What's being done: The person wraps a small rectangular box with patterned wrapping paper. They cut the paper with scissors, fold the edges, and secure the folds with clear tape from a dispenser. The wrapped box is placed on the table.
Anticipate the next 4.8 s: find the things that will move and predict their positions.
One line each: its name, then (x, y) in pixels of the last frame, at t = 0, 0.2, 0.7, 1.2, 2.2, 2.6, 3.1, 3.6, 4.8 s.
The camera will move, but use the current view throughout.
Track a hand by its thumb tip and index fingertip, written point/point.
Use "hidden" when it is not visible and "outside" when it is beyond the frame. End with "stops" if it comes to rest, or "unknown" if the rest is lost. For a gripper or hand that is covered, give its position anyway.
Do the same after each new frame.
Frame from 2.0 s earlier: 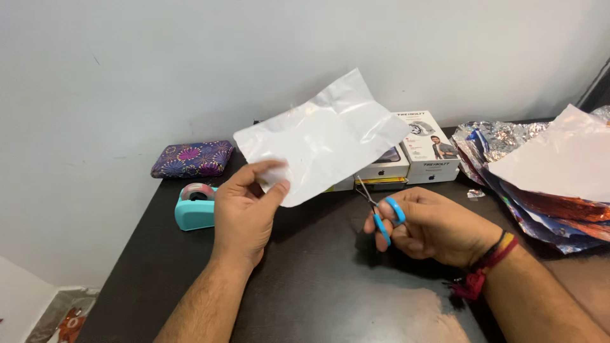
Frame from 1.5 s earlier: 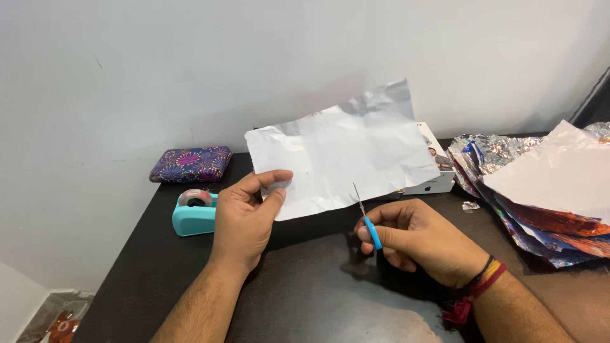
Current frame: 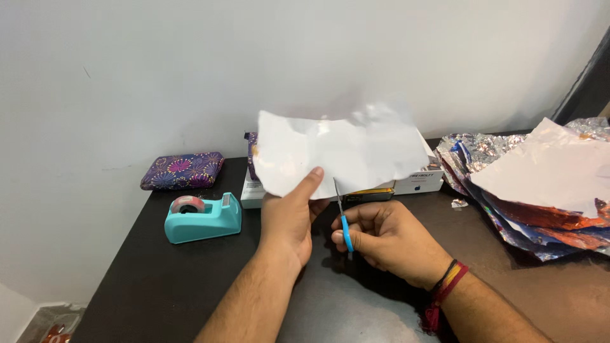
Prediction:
purple firework-patterned wrapping paper with white back: (335, 152) (335, 146) (341, 151) (341, 153) (340, 160) (341, 160) (338, 160) (326, 161) (329, 162)
small blue-handled scissors: (344, 224) (346, 223) (349, 215) (351, 212) (356, 207) (354, 207) (355, 205) (356, 200) (364, 193)
left hand: (316, 169)/(311, 165) (322, 176)/(311, 168) (331, 182)/(317, 169) (331, 182)/(313, 167) (330, 178)/(319, 169) (332, 182)/(330, 183) (332, 182)/(330, 189) (337, 184)/(335, 188) (341, 189)/(340, 194)
right hand: (338, 235)/(334, 230) (338, 232)/(335, 229) (342, 222)/(335, 220) (343, 217)/(338, 219) (348, 213)/(344, 220) (347, 209)/(342, 222) (348, 211)/(341, 213) (347, 200)/(339, 202) (356, 191)/(346, 205)

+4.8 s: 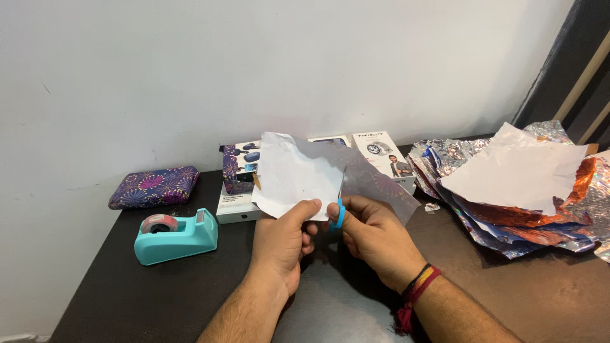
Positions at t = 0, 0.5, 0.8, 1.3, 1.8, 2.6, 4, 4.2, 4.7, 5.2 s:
purple firework-patterned wrapping paper with white back: (303, 176) (306, 175) (307, 176) (304, 178) (301, 179) (301, 182) (303, 174) (300, 178) (324, 184) (344, 172)
small blue-handled scissors: (339, 206) (344, 203) (345, 202) (346, 199) (349, 199) (359, 197) (466, 173) stops
small earbuds box partly wrapped in purple paper: (241, 166) (241, 166) (241, 166) (241, 166) (241, 166) (241, 166) (241, 166) (241, 166) (241, 166) (252, 155)
left hand: (317, 203)/(316, 208) (318, 204)/(314, 203) (318, 206)/(315, 207) (316, 205)/(312, 203) (316, 209)/(312, 204) (311, 211)/(305, 205) (297, 202)/(295, 201) (297, 203)/(297, 203) (284, 196)/(286, 201) (274, 168)/(228, 148)
right hand: (332, 204)/(323, 218) (338, 202)/(329, 208) (339, 198)/(329, 209) (339, 199)/(331, 202) (338, 200)/(333, 210) (351, 192)/(340, 201) (486, 158)/(489, 158) (441, 149)/(442, 145) (365, 191)/(367, 174) (375, 179)/(381, 171)

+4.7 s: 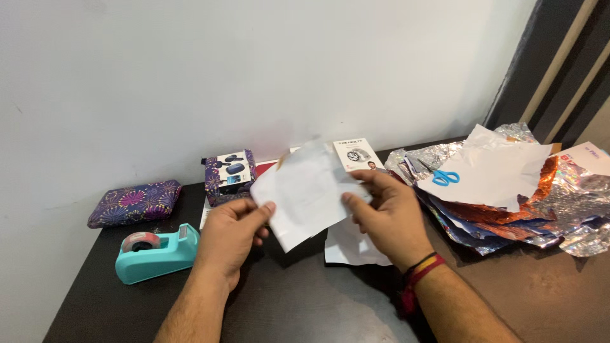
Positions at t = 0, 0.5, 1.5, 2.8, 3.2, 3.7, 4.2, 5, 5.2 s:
purple firework-patterned wrapping paper with white back: (308, 193) (326, 180) (332, 203) (296, 251) (296, 247) (295, 248) (283, 251) stops
small earbuds box partly wrapped in purple paper: (229, 176) (229, 172) (283, 240) (293, 262) (293, 258) (292, 258) (282, 262) stops
left hand: (269, 207)/(271, 212) (258, 179)/(212, 161) (276, 281)/(260, 190) (256, 236)/(258, 220) (294, 287)/(279, 228) (281, 293)/(276, 228) (266, 273)/(272, 225) (266, 280)/(273, 255) (252, 266)/(275, 253)
right hand: (347, 199)/(350, 181) (356, 187)/(362, 178) (346, 210)/(345, 197) (316, 281)/(305, 234) (316, 283)/(307, 234) (313, 284)/(300, 226) (294, 287)/(288, 252) stops

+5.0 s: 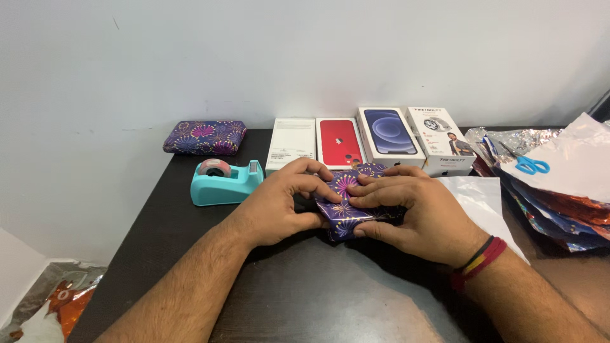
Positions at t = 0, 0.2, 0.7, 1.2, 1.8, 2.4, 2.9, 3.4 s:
purple firework-patterned wrapping paper with white back: (348, 202) (347, 203) (345, 201) (349, 202) (350, 201) (365, 197) stops
small earbuds box partly wrapped in purple paper: (351, 209) (351, 209) (348, 207) (352, 209) (354, 208) (364, 204) stops
left hand: (328, 226)/(338, 204) (314, 212)/(339, 203) (330, 232)/(342, 200) (320, 210)/(341, 203) (297, 190)/(331, 166) (348, 230)/(348, 189) (336, 217)/(358, 204) (354, 209)/(350, 199)
right hand: (360, 235)/(354, 202) (359, 236)/(354, 204) (360, 233)/(353, 203) (360, 237)/(353, 205) (358, 237)/(353, 205) (401, 189)/(386, 179) (413, 203)/(387, 164) (426, 211)/(386, 182)

